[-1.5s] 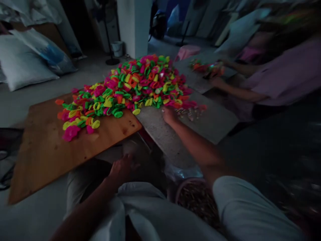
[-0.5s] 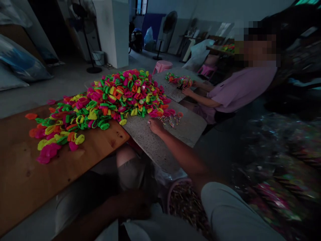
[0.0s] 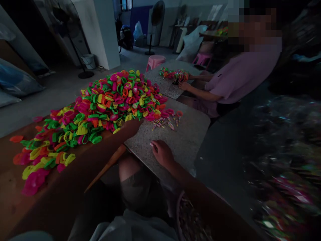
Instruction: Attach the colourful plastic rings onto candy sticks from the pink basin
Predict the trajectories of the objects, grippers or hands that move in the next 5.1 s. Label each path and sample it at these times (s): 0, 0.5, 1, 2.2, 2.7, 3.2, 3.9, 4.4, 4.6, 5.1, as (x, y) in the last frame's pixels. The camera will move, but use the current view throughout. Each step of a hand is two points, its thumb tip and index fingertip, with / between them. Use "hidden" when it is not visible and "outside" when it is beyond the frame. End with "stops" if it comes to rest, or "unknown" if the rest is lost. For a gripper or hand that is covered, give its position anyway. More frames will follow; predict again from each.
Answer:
green plastic ring: hidden (141, 129) (132, 157) (133, 154) (135, 154) (134, 154) (135, 153) (180, 122) stops
yellow plastic ring: (116, 131) (116, 131) (116, 131) (116, 131) (116, 131) (116, 131) (116, 131) (116, 131) (116, 131) (137, 145)
striped candy stick: (152, 145) (153, 143) (150, 145) (138, 152) (139, 152) hidden hidden hidden hidden (182, 127)
left hand: (136, 126)/(142, 122) (140, 133)/(139, 133) (135, 160)/(135, 160) (134, 155)/(133, 160) (135, 160)/(136, 159) (136, 161)/(134, 159) (137, 160)/(133, 159) (114, 133)/(112, 130) (116, 134)/(114, 132) (135, 150)/(136, 148)
right hand: (154, 145)/(150, 142) (154, 146)/(151, 144) (152, 147)/(150, 145) (139, 152)/(138, 152) (139, 152)/(137, 152) (139, 153)/(135, 153) (138, 156)/(140, 157) (185, 126)/(184, 128) (171, 123)/(170, 122) (150, 132)/(148, 129)

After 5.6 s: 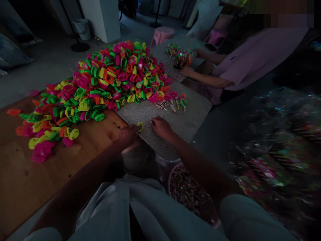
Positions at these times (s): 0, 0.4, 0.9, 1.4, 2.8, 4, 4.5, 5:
yellow plastic ring: (140, 127) (142, 128) (142, 133) (138, 133) (138, 135) (188, 103) (185, 100) (185, 100)
striped candy stick: (152, 122) (152, 123) (146, 129) (145, 130) (142, 134) hidden hidden (186, 106)
striped candy stick: hidden hidden hidden hidden hidden hidden (160, 105) (155, 113)
left hand: (137, 133)/(141, 128) (135, 130)/(143, 124) (140, 136)/(142, 134) (139, 137)/(137, 135) unknown
right hand: (152, 123)/(151, 124) (152, 125)/(151, 126) (147, 130)/(145, 130) (147, 132)/(145, 131) (144, 134)/(140, 134) (189, 109)/(186, 110) (166, 105)/(163, 102) (158, 114)/(157, 115)

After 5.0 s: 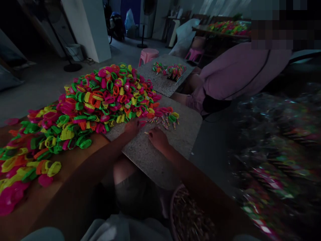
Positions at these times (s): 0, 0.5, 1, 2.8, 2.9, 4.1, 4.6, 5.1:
pink plastic ring: (142, 123) (125, 157) (128, 159) hidden hidden hidden (187, 126) (187, 126)
yellow plastic ring: (54, 169) (54, 169) (54, 169) (54, 169) (54, 169) (56, 168) (91, 163) (121, 165)
striped candy stick: (146, 133) (146, 146) (133, 154) hidden hidden hidden (184, 130) (184, 130)
left hand: (141, 124)/(141, 124) (131, 156)/(129, 156) (131, 159)/(129, 154) (132, 163)/(129, 165) (131, 163)/(128, 165) (58, 169)/(52, 164) (89, 165)/(86, 162) (121, 164)/(123, 162)
right hand: (150, 134)/(149, 135) (146, 144)/(147, 145) (135, 153)/(134, 149) (132, 160)/(128, 160) (131, 159)/(128, 160) unknown

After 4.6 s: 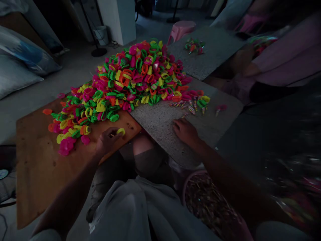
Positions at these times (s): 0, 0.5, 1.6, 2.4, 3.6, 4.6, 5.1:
yellow plastic ring: (121, 132) (145, 139) (153, 138) (155, 137) (155, 138) (210, 109) (215, 106)
striped candy stick: hidden (185, 116) (159, 134) (160, 136) hidden hidden hidden
left hand: (119, 132)/(117, 131) (145, 137)/(146, 137) (153, 139)/(153, 137) (155, 141)/(156, 141) (152, 142)/(154, 140) unknown
right hand: (176, 126)/(175, 122) (185, 117)/(184, 115) (157, 135)/(153, 134) (158, 137)/(155, 137) (157, 138)/(157, 140) (213, 115)/(211, 114) (191, 112)/(191, 114)

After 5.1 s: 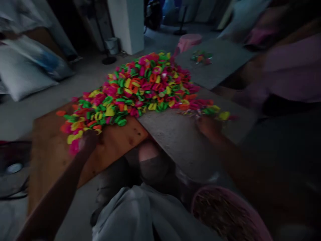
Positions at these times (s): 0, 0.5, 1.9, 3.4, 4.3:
yellow plastic ring: hidden (111, 135) (160, 146) (159, 147) (160, 144)
striped candy stick: (198, 118) hidden (168, 149) (164, 146) (165, 144)

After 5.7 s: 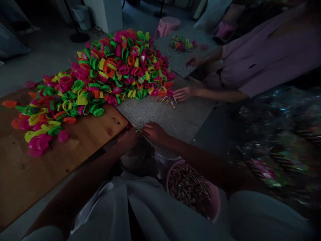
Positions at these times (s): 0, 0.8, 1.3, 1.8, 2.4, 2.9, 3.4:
yellow plastic ring: (138, 131) (141, 129) (181, 94) stops
green plastic ring: (98, 112) (98, 112) (98, 112) (105, 119) (106, 130) (123, 129) hidden
striped candy stick: hidden hidden (173, 104) (170, 104) (153, 122) (130, 135) (138, 132)
left hand: (139, 133)/(137, 133) (139, 135)/(138, 136) (98, 113)/(94, 107) (105, 119)/(103, 119) (107, 132)/(109, 129) (123, 127)/(125, 122) unknown
right hand: (142, 132)/(142, 133) (145, 131)/(146, 135) (183, 99)/(182, 100) (170, 105)/(171, 106) (153, 123)/(151, 121) (130, 138)/(128, 133) (136, 134)/(135, 132)

